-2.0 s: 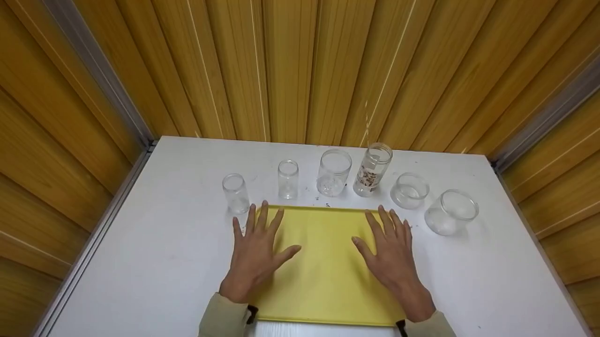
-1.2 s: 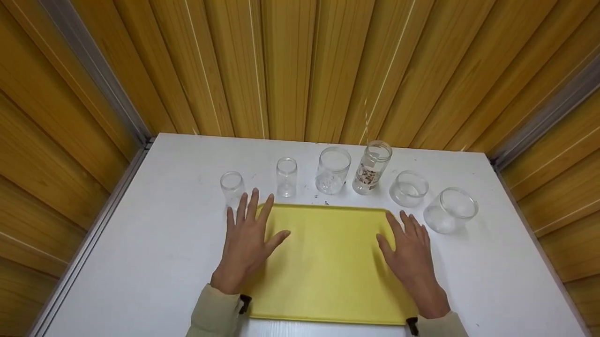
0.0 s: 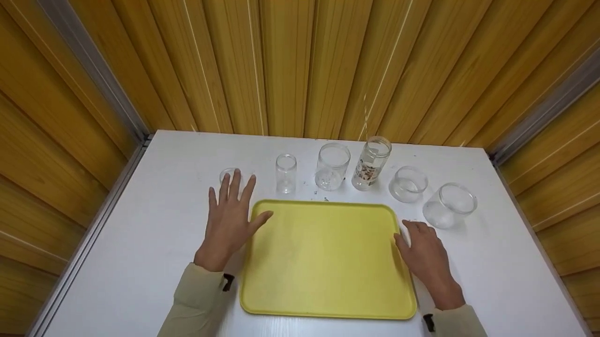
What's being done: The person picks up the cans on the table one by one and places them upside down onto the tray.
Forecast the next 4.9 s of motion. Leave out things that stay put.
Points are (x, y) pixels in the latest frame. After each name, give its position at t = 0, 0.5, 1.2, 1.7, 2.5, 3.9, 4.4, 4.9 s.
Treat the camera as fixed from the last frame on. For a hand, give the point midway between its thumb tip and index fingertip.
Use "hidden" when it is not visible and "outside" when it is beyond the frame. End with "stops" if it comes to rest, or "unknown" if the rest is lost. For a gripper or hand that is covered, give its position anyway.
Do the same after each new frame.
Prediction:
slim clear plastic can: (232, 185) (232, 185) (232, 185) (232, 185) (236, 186) (237, 188) (242, 191) (255, 188)
right hand: (406, 231) (410, 240) stops

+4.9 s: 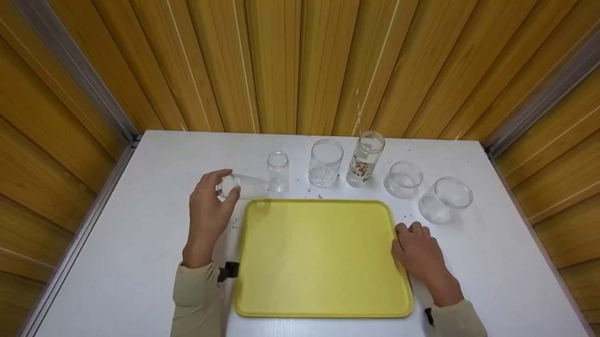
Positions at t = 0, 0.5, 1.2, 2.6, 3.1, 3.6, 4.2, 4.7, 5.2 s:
slim clear plastic can: (245, 187) (258, 187) (266, 185) (292, 189) (301, 192) (311, 194) (316, 196) stops
left hand: (240, 182) (251, 183) (256, 183) (275, 186) (283, 188) (289, 190) stops
right hand: (402, 239) (402, 239) (400, 241) (401, 241) (401, 241) (401, 240) (399, 223) (392, 212) (381, 204)

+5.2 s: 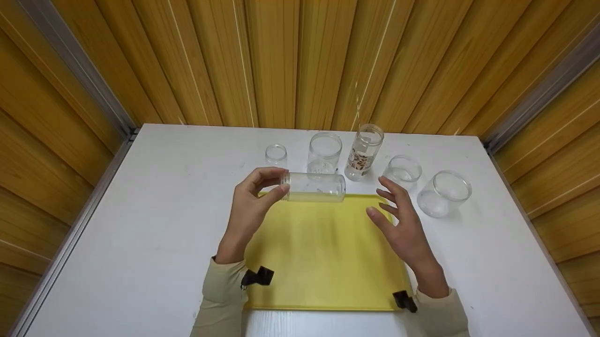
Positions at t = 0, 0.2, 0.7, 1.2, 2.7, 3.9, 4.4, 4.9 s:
slim clear plastic can: (314, 187) (317, 188) (315, 187) (321, 191) (328, 194) (325, 197) (335, 201) (348, 201)
left hand: (291, 182) (293, 183) (290, 182) (297, 185) (304, 190) (300, 189) (279, 181) (269, 188)
right hand: (380, 196) (373, 194) (364, 190) (354, 195) (356, 195) (358, 201) (360, 205) (365, 206)

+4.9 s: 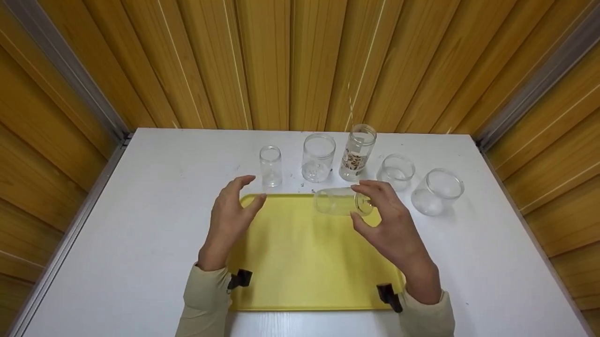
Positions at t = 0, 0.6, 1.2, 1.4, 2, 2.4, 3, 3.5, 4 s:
slim clear plastic can: (342, 201) (354, 204) (356, 208) (360, 210) (365, 217) (369, 219) (373, 217) stops
left hand: (263, 190) (241, 203) (242, 213) (243, 214) (244, 214) (243, 215) stops
right hand: (358, 205) (367, 208) (368, 210) (370, 210) (374, 214) (377, 213) (381, 209) (379, 207) (377, 205)

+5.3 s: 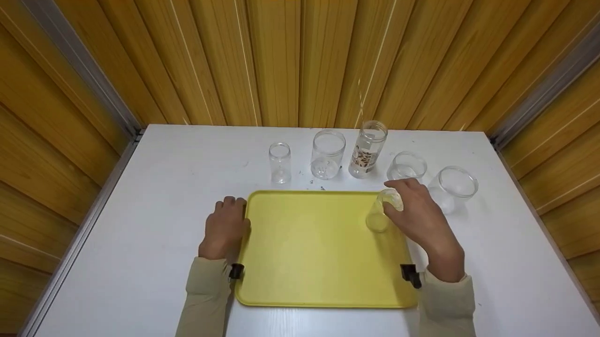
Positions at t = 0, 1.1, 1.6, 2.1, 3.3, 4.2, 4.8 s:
right hand: (390, 197) (424, 187) (434, 186) (440, 183) (448, 179) (454, 179) (456, 178)

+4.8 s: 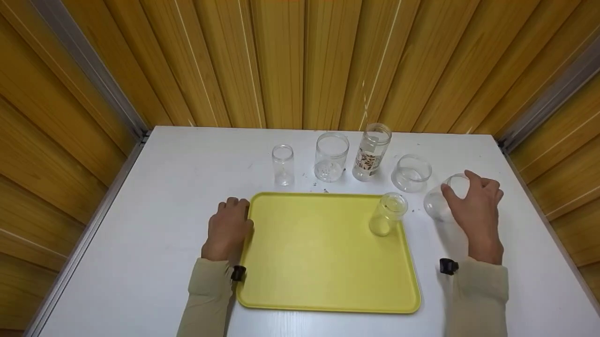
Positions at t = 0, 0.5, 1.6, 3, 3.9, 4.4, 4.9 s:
wide clear plastic can: (453, 198) (449, 194) (445, 184) (440, 174) (435, 170) (428, 170) (417, 172)
right hand: (462, 182) (472, 177) (477, 171) (472, 167) (467, 164) (462, 162) (450, 161)

